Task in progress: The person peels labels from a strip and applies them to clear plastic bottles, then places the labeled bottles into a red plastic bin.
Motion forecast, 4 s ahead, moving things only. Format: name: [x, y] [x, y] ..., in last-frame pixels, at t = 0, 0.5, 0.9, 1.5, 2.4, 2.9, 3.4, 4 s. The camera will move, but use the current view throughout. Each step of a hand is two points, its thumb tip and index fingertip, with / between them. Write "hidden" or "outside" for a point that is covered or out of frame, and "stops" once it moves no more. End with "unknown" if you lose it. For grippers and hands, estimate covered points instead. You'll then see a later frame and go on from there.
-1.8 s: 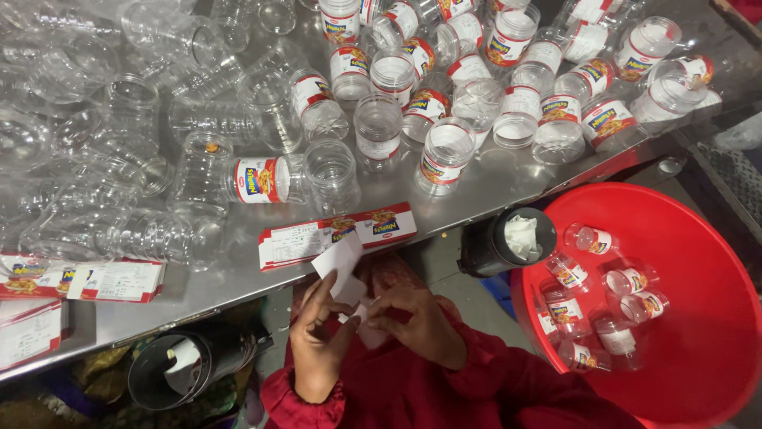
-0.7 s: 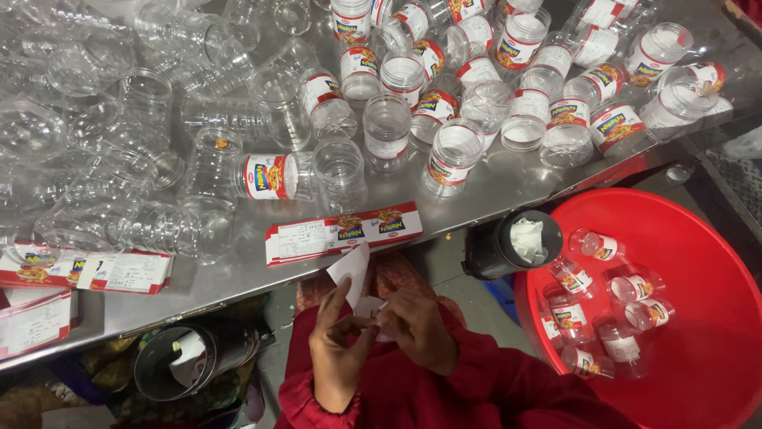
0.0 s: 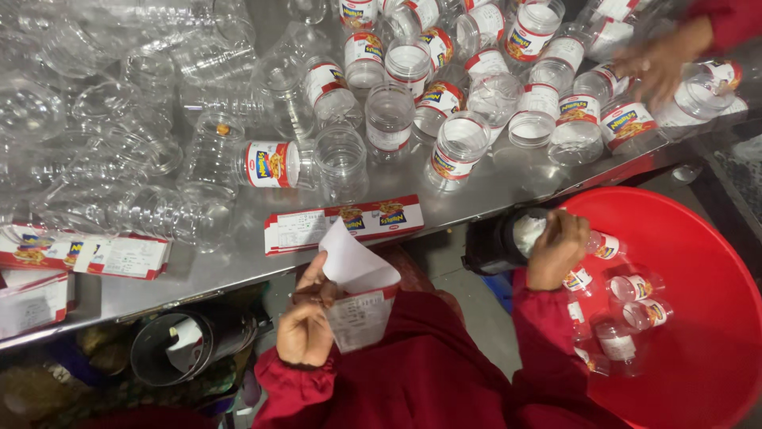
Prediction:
red and white product label: [357, 288] [368, 292] [408, 312] [449, 273] [403, 332] [400, 332] [392, 321] [352, 283]
clear plastic jar: [341, 163] [341, 163] [341, 163] [339, 189] [388, 335] [386, 336] [389, 328] [343, 257]
white backing paper scrap: [536, 229] [529, 245] hidden hidden hidden hidden hidden hidden
left hand: [319, 309]/[327, 258] [334, 311]/[347, 261] [363, 277]/[371, 255] [349, 213]/[302, 183] [383, 333]/[379, 287] [382, 334]/[380, 289] [369, 319]/[367, 288] [304, 272]/[315, 275]
right hand: [546, 223]/[545, 219] [513, 232]/[506, 225] [428, 299]/[416, 297] [467, 259]/[465, 260] [413, 311]/[418, 306] [407, 313]/[415, 304] [412, 305]/[399, 289] [392, 321]/[392, 289]

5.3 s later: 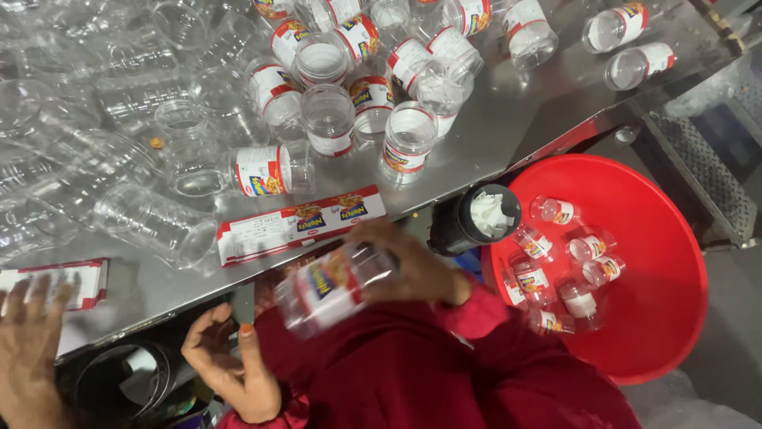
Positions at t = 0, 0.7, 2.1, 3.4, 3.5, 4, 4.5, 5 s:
red and white product label: [327, 290] hidden [486, 133] stops
clear plastic jar: [336, 287] hidden [493, 137] stops
red and white product label: hidden hidden [309, 223] [408, 150] [391, 169] [343, 245] [338, 255] [350, 255]
clear plastic jar: hidden hidden hidden hidden hidden [129, 252] [120, 288] [119, 241]
left hand: [249, 325]/[221, 315] [293, 252]/[267, 220] [288, 254]/[291, 245] [314, 236]/[289, 209] [321, 240]/[294, 208] [328, 273]/[327, 267] [214, 298]/[164, 263] [81, 259]/[60, 234]
right hand: [363, 298]/[352, 236] [450, 121]/[451, 103] [321, 219]/[311, 188] [428, 147]/[427, 147] [415, 180]/[412, 173] [374, 242]/[364, 230] [352, 241]/[346, 221] [367, 239]/[362, 219]

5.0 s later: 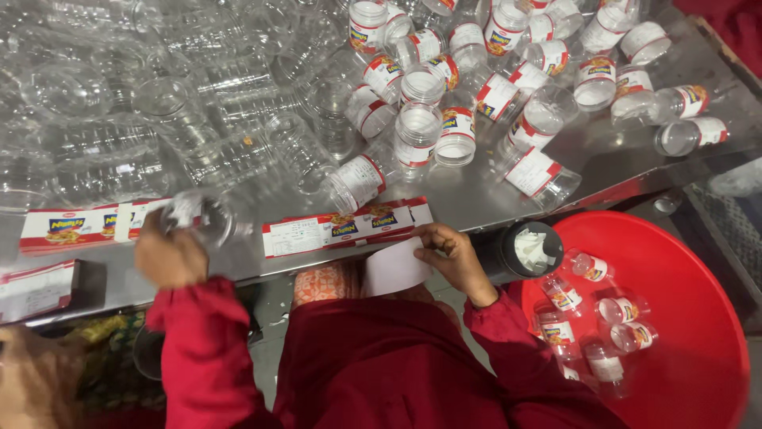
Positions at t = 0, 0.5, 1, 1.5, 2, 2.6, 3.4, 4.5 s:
red and white product label: [533, 173] [533, 173] [533, 173] [571, 163] [586, 157] stops
clear plastic jar: [541, 178] [541, 178] [541, 178] [573, 172] [588, 165] stops
red and white product label: [396, 267] [367, 305] [330, 294] [324, 285] [353, 292] [361, 303] [353, 325] [321, 270]
clear plastic jar: [205, 222] [238, 194] stops
labeled clear plastic jar: [360, 181] [360, 181] [394, 165] [483, 104] [513, 101] stops
left hand: [174, 231]/[163, 208] [344, 302]/[334, 271] [327, 298]/[326, 286] [320, 291]/[318, 283] [352, 299]/[345, 295] [358, 313]/[356, 310] [356, 327]/[355, 317] [318, 248]/[318, 241]
right hand: [415, 255]/[413, 236] [366, 298]/[355, 281] [380, 206]/[360, 175] [495, 139]/[480, 109] [366, 285]/[355, 256] [367, 309]/[356, 289] [362, 321]/[357, 307] [393, 192]/[404, 157]

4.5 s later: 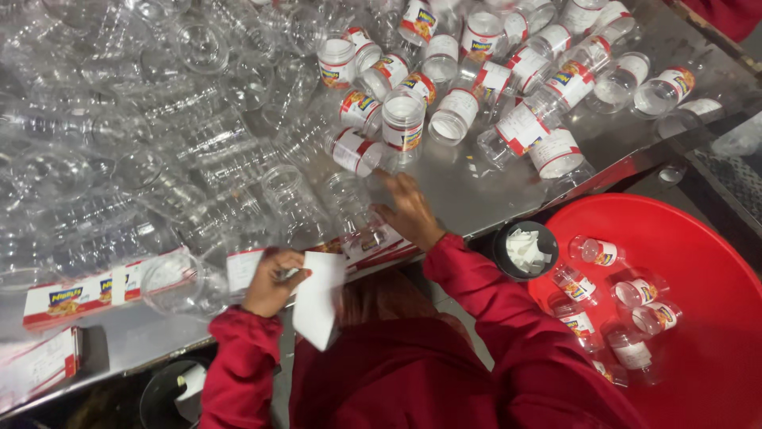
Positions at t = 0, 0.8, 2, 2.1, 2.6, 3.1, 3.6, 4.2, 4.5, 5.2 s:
red and white product label: [318, 296] [312, 300] [261, 317] [297, 314] [335, 294] [337, 293] [341, 296] [348, 305] [355, 315] [411, 307]
white backing paper scrap: hidden hidden hidden hidden hidden hidden [381, 290] [469, 252] [508, 236] [518, 241]
left hand: [312, 275]/[310, 267] [303, 279]/[304, 272] [233, 342]/[192, 325] [277, 335]/[249, 310] [353, 325]/[321, 289] [353, 336]/[329, 296] [351, 333]/[321, 296] [312, 327]/[319, 284] [330, 341]/[344, 300] [229, 323]/[190, 328]
right hand: [375, 206]/[378, 171] [397, 242]/[397, 195] [363, 314]/[360, 299] [364, 319]/[362, 300] [357, 330]/[355, 316] [359, 333]/[360, 325] [397, 278]/[395, 290] [524, 239]/[518, 229] [510, 226]/[506, 219] [413, 284]/[405, 288]

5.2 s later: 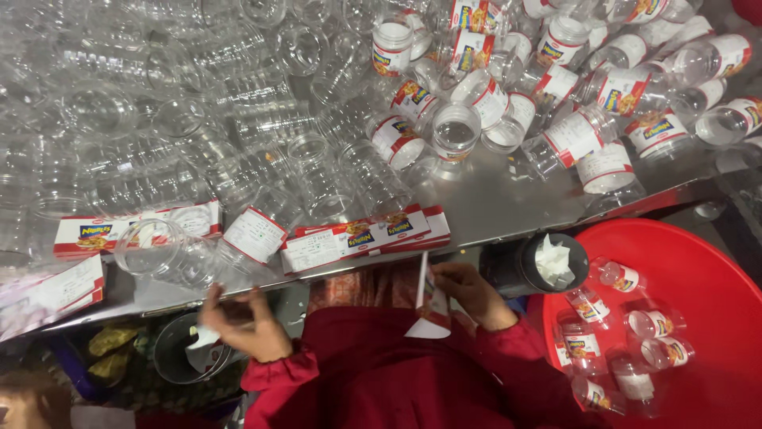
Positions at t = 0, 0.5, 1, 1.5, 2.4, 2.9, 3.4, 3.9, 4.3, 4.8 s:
red and white product label: [429, 304] [436, 291] [448, 330] [406, 354] [397, 347] [366, 303] [348, 313] [363, 309] [361, 306] [391, 280]
clear plastic jar: [174, 254] [157, 265] [382, 343] [388, 354] [383, 356] [361, 303] [350, 290] [355, 305] [355, 304] [399, 280]
left hand: [252, 283]/[215, 279] [169, 264]/[89, 278] [377, 331]/[363, 286] [377, 357]/[373, 302] [373, 353]/[370, 305] [305, 300]/[314, 309] [311, 298]/[320, 304] [332, 324]/[339, 330] [364, 326]/[347, 343] [320, 310]/[302, 301]
right hand: [434, 282]/[425, 284] [447, 270]/[439, 273] [452, 307]/[452, 311] [416, 331]/[418, 330] [405, 326]/[416, 309] [396, 332]/[390, 294] [392, 375]/[383, 336] [389, 311]/[387, 298] [388, 308]/[397, 290] [424, 295]/[444, 234]

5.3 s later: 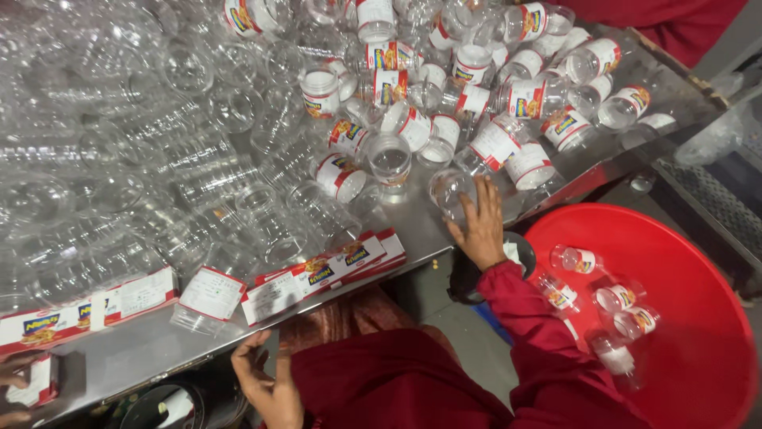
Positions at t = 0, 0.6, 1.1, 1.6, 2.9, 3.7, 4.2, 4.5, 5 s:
red and white product label: [394, 228] [437, 162] [605, 196] hidden [606, 271] stops
clear plastic jar: [454, 194] [439, 177] [611, 214] [561, 284] [612, 273] stops
labeled clear plastic jar: [212, 293] [212, 293] [212, 293] [201, 295] [158, 295] [455, 102] [477, 78] stops
stack of red and white labels: [323, 276] [323, 276] [323, 276] [323, 276] [315, 270] [300, 286] [308, 273] stops
left hand: [284, 346]/[259, 335] [322, 334]/[311, 320] [262, 337]/[233, 331] [228, 310]/[149, 320] [200, 299]/[176, 301] [262, 338]/[236, 314] [311, 294]/[286, 265] [303, 295]/[294, 276] [290, 294]/[287, 288]
right hand: [449, 218]/[462, 193] [436, 212]/[442, 186] [589, 232]/[632, 235] [578, 254]/[589, 248] [343, 293]/[334, 260] [475, 137]/[467, 136] [378, 253]/[375, 233] [376, 267]/[362, 252] [365, 258]/[366, 258]

